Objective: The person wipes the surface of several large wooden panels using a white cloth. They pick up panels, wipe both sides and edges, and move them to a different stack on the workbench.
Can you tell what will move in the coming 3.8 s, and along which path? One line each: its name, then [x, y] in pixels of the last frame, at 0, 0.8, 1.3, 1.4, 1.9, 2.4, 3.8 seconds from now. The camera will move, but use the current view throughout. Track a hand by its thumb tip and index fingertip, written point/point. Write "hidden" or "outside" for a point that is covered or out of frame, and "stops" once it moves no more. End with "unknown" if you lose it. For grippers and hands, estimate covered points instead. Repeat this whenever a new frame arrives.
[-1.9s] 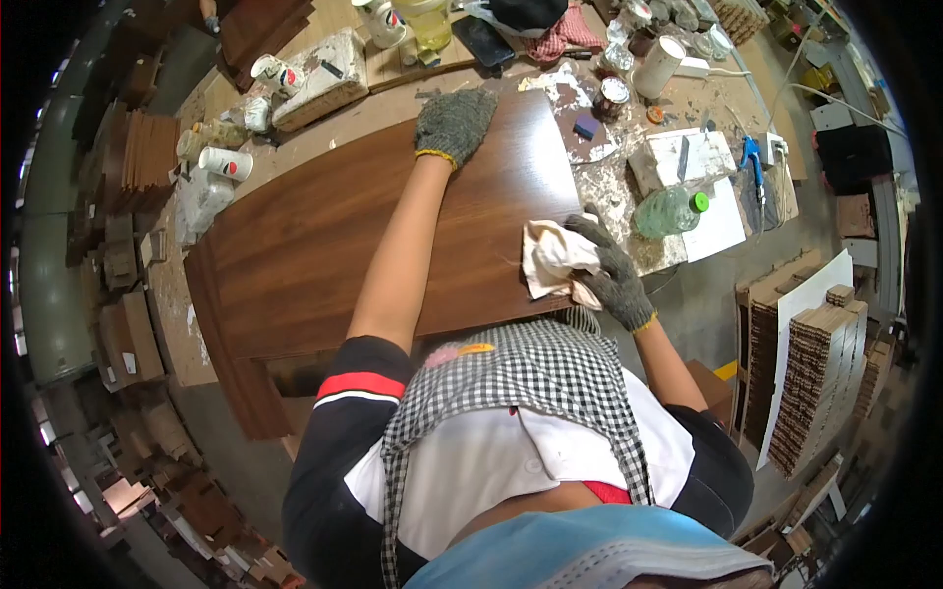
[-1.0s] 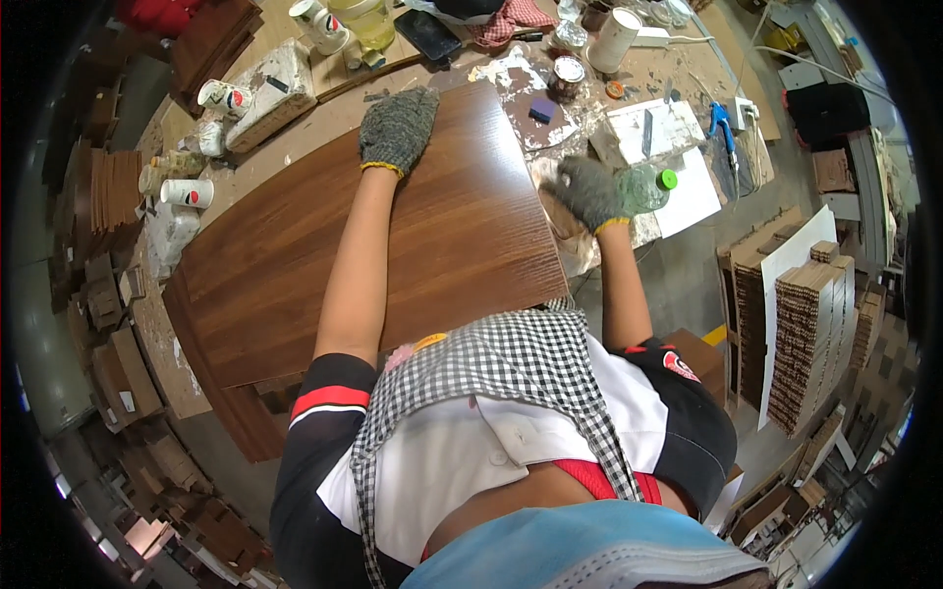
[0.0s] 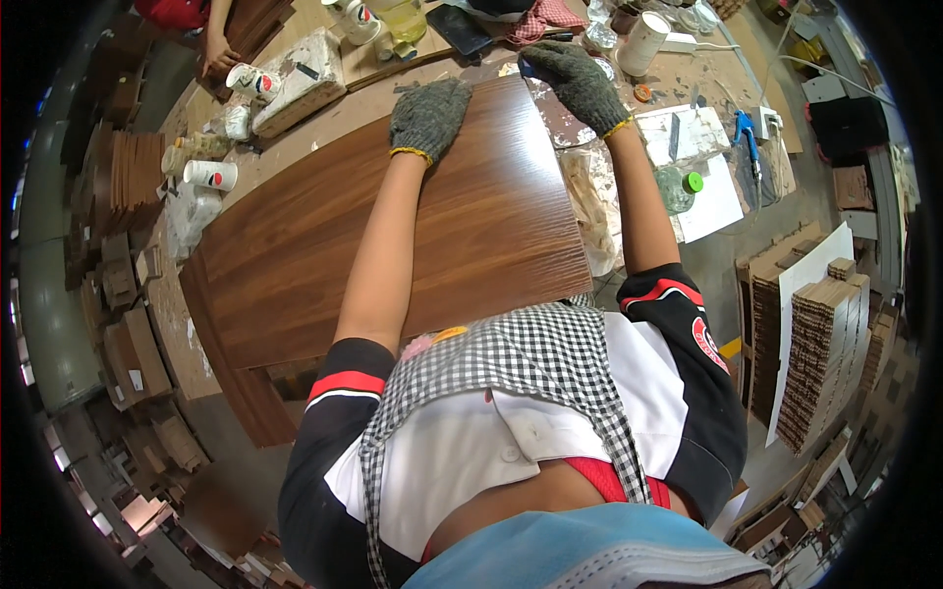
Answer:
small blue sanding block: [528, 66] [529, 70] [535, 80] [530, 77] [563, 174] [601, 295] [427, 341]
left hand: [449, 98]/[456, 83] [449, 99]/[458, 82] [464, 91]/[453, 82] [463, 91]/[452, 81] [455, 92]/[445, 77] [444, 83]/[448, 66] [216, 223]/[204, 213]
right hand: [540, 71]/[528, 52] [538, 74]/[534, 54] [546, 88]/[543, 69] [539, 83]/[536, 65] [582, 185]/[570, 157] [614, 307]/[608, 278] [444, 348]/[449, 330]

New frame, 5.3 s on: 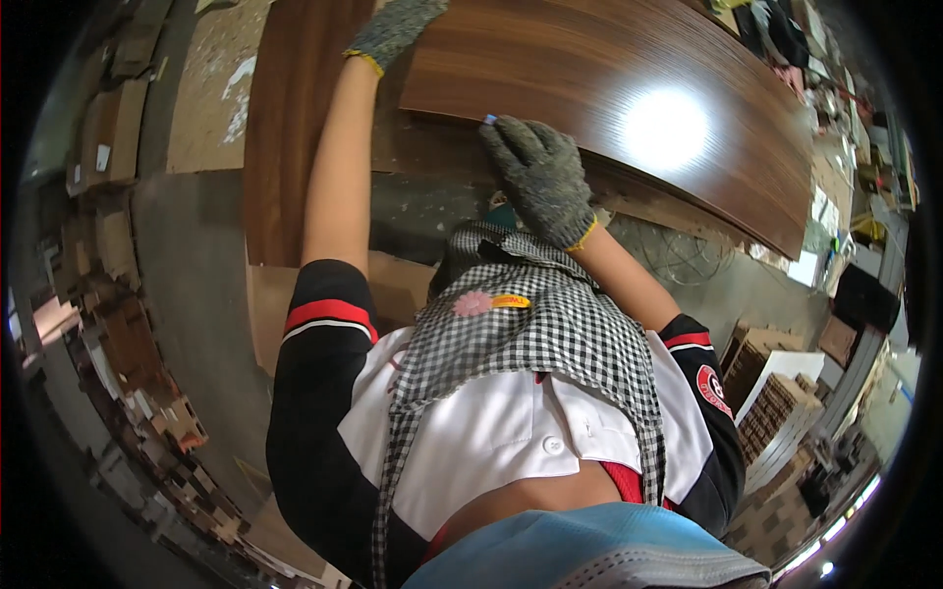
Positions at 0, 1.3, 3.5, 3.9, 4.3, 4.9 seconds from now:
small blue sanding block: [491, 122] [408, 110] outside outside outside outside
left hand: [436, 8]/outside [419, 138]/[414, 125] [388, 138]/[378, 120] [364, 137]/[367, 123] [359, 134]/[337, 122] [444, 229]/[421, 220]
right hand: [502, 167]/[484, 126] [421, 100]/[398, 86] outside outside outside outside

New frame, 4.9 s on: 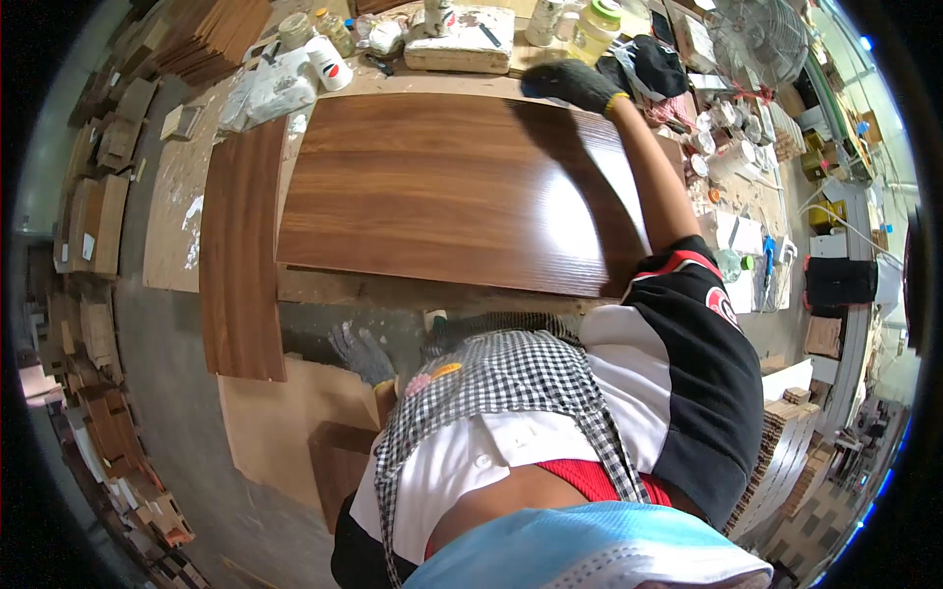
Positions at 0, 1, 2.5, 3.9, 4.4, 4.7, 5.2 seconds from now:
white cloth: hidden [690, 252] hidden [312, 108] [615, 141] [693, 135] [694, 132]
small blue sanding block: [528, 88] [634, 119] hidden hidden hidden hidden hidden
large dark wooden panel: [469, 191] [469, 191] [455, 191] [459, 197] [450, 217] [465, 210] [468, 209]
left hand: [363, 331]/[345, 325] [331, 312]/[316, 308] [214, 252]/[200, 238] [292, 186]/[268, 171] [278, 187]/[267, 175] [283, 185]/[271, 172] [284, 183]/[269, 173]
right hand: [536, 87]/[527, 81] [644, 122]/[637, 112] [640, 266]/[643, 259] [264, 100]/[271, 86] [632, 136]/[636, 130] [684, 138]/[694, 142] [684, 137]/[689, 131]

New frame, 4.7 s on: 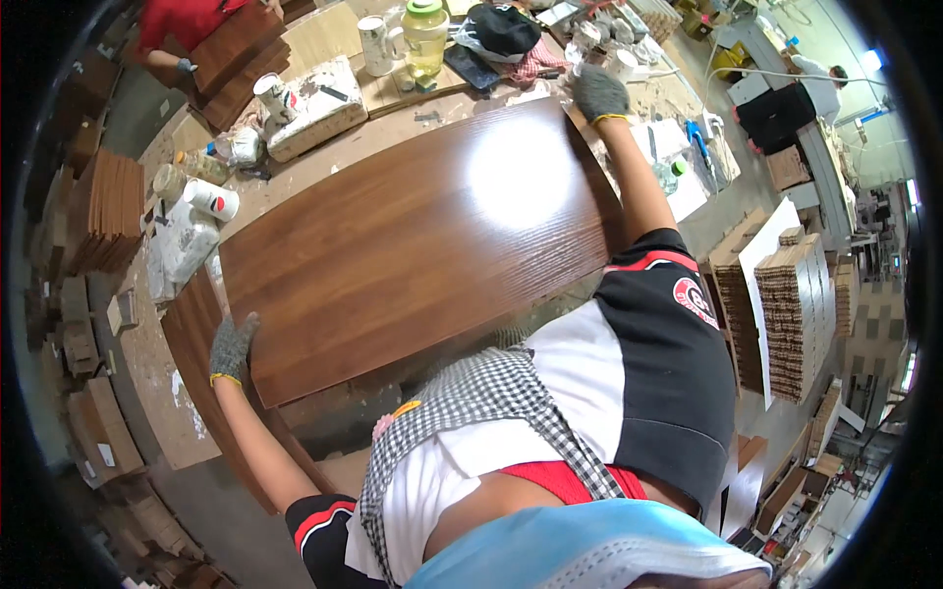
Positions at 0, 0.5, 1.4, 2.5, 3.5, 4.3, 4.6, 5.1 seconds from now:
white cloth: [576, 74] [575, 70] [595, 189] [613, 243] [584, 218] [349, 399] [370, 327] [322, 446]
large dark wooden panel: [415, 243] [417, 240] [426, 236] [437, 235] [404, 237] [415, 236] [407, 250] [383, 260]
left hand: [257, 317]/[238, 309] [257, 314]/[236, 311] [418, 153]/[385, 134] [416, 145]/[397, 134] [262, 212]/[233, 192] [253, 234]/[240, 218] [255, 240]/[238, 221] [223, 296]/[200, 256]
right hand: [570, 82]/[581, 80] [570, 81]/[571, 72] [612, 215]/[607, 202] [633, 266]/[628, 251] [601, 261]/[600, 228] [352, 445]/[327, 450] [400, 367]/[356, 353] [327, 446]/[306, 441]

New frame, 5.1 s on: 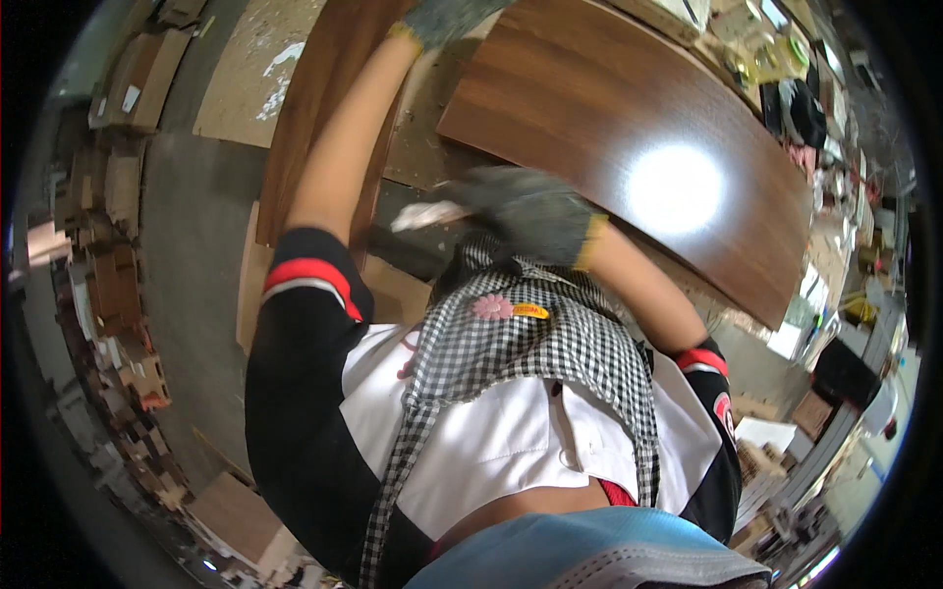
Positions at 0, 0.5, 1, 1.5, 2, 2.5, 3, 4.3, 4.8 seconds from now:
white cloth: [435, 215] [425, 136] [410, 123] [401, 82] [493, 56] [414, 64] [612, 31] [607, 181] [471, 165]
large dark wooden panel: [641, 140] [649, 122] [637, 97] [627, 89] [625, 88] [636, 87] [619, 114] [634, 131] [636, 129]
left hand: [523, 2]/outside [499, 139]/[446, 124] [495, 138]/[438, 140] [503, 138]/[420, 153] [500, 115]/[404, 129] [499, 113]/[404, 125] [474, 126]/[419, 129] [392, 115]/[417, 91] [356, 81]/[372, 63]
right hand: [473, 221]/[450, 193] [444, 118]/[424, 104] [408, 120]/[417, 100] [395, 46]/[384, 31] [414, 121]/[412, 96] [430, 61]/[412, 36] outside [608, 227]/[598, 183] [385, 231]/[369, 213]

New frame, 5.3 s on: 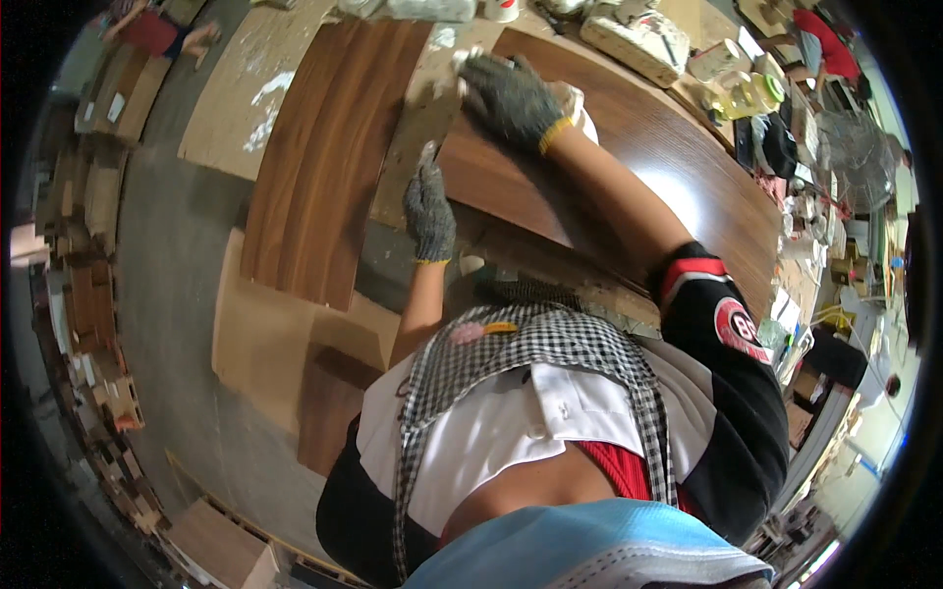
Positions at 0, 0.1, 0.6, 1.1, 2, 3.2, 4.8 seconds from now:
white cloth: [563, 106] [560, 96] [767, 204] [752, 227] [729, 359] [559, 152] [901, 332]
large dark wooden panel: [626, 177] [632, 175] [633, 187] [660, 208] [678, 212] [643, 178] [675, 98]
left hand: [429, 170]/[428, 149] [429, 165]/[431, 144] [414, 171]/[424, 147] [395, 175]/[398, 150] [471, 84]/[438, 65] [447, 65]/[445, 50] outside
right hand: [471, 102]/[461, 74] [476, 68]/[487, 44] [769, 193]/[775, 200] [721, 164]/[726, 150] [764, 339]/[762, 332] [519, 193]/[514, 159] unknown

